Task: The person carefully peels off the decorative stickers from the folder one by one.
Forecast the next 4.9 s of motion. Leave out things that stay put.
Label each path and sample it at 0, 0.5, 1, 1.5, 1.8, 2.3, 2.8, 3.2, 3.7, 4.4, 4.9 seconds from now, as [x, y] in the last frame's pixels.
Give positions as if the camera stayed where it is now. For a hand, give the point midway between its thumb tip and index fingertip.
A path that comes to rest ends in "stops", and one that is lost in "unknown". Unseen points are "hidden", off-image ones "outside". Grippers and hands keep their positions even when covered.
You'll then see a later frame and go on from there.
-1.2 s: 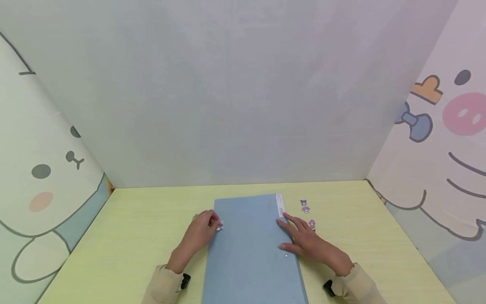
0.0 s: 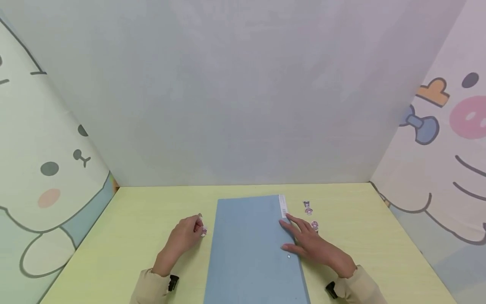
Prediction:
purple and white cartoon sticker: [204, 232] [195, 233] stops
left hand: [199, 233] [192, 234] [190, 234] [193, 233] [204, 230] [227, 240] [233, 242] [236, 241] [255, 242] [275, 250] [290, 251]
right hand: [284, 238] [285, 238] [285, 237] [287, 234] [289, 233] [291, 241] [293, 235] [292, 229] [289, 225] [287, 227] [284, 226]

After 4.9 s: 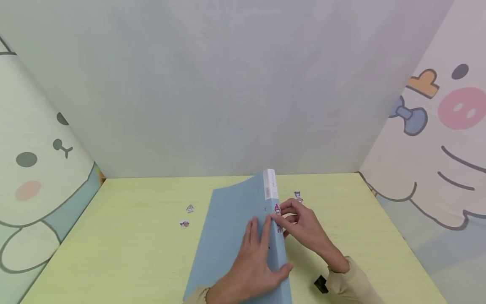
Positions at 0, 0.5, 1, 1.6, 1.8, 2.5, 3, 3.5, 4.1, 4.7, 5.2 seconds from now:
pink cartoon sticker: [277, 209] [277, 209] [277, 209] [279, 206] [279, 207] [281, 208] [292, 203] [297, 208] [297, 227] [299, 230] [298, 231]
left hand: [281, 242] [295, 273] [293, 298] [298, 297] [297, 296] [299, 292] [296, 290] [295, 289] stops
right hand: [276, 217] [279, 214] [280, 214] [282, 211] [282, 212] [284, 212] [294, 206] [300, 211] [301, 230] [302, 232] [299, 226]

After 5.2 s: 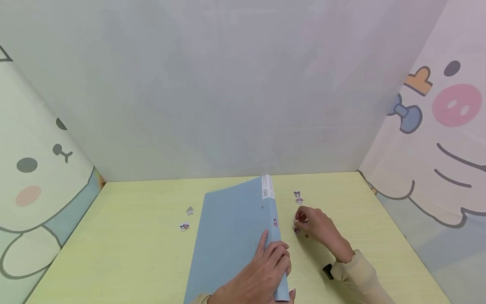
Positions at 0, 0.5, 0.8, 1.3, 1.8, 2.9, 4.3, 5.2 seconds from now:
small purple cartoon sticker: [276, 223] [276, 223] [276, 223] [276, 223] [276, 222] [278, 222] [299, 231] [306, 244]
left hand: [292, 287] [292, 288] [293, 288] [291, 287] [292, 287] [292, 287] [292, 283] [281, 277]
right hand: [298, 226] [287, 218] [282, 221] [277, 227] [278, 227] [281, 224] [301, 234] [308, 245]

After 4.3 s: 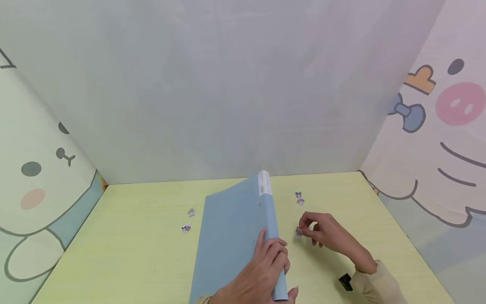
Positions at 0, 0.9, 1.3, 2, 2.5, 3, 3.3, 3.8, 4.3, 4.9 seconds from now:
light blue folder: [237, 241] [234, 234] [233, 233] [237, 235] [241, 238] [244, 233] [248, 230] [253, 224] stops
small purple cartoon sticker: [299, 231] [308, 244] [308, 245] hidden hidden hidden hidden hidden hidden [304, 247]
left hand: [293, 284] [281, 278] [275, 278] [280, 285] [290, 303] [297, 291] [287, 258] [277, 248] [263, 244] [243, 229]
right hand: [302, 235] [309, 246] [310, 245] [265, 223] [265, 224] [269, 215] [273, 212] [274, 213] [270, 223] [255, 238]

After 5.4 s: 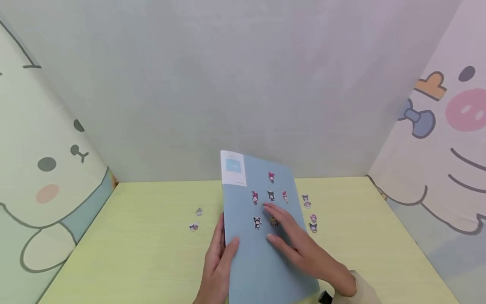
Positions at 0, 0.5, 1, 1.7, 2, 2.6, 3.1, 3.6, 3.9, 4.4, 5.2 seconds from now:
light blue folder: [265, 231] [262, 234] [263, 237] [262, 243] stops
yellow cartoon sticker: [274, 221] [274, 221] [274, 221] [274, 221] [274, 221] [274, 221] [274, 221] [274, 221] [274, 221] [250, 228] [248, 227]
left hand: [231, 225] [218, 223] [224, 222] [234, 248] [235, 252] [239, 254] stops
right hand: [269, 226] [292, 213] [290, 220] [284, 234] [283, 237] [283, 240] [279, 241] [270, 241] [266, 241] stops

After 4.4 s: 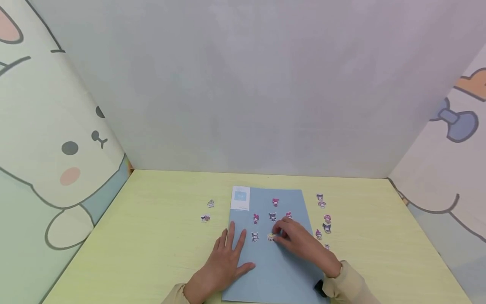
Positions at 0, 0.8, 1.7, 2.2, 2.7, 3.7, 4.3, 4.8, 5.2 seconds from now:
yellow cartoon sticker: [271, 237] [270, 236] [271, 237] [271, 237] [270, 238] [274, 237] [281, 233] [294, 228] [305, 225]
right hand: [275, 241] [274, 241] [272, 242] [272, 241] [272, 241] [275, 240] [282, 235] [295, 231] [307, 227]

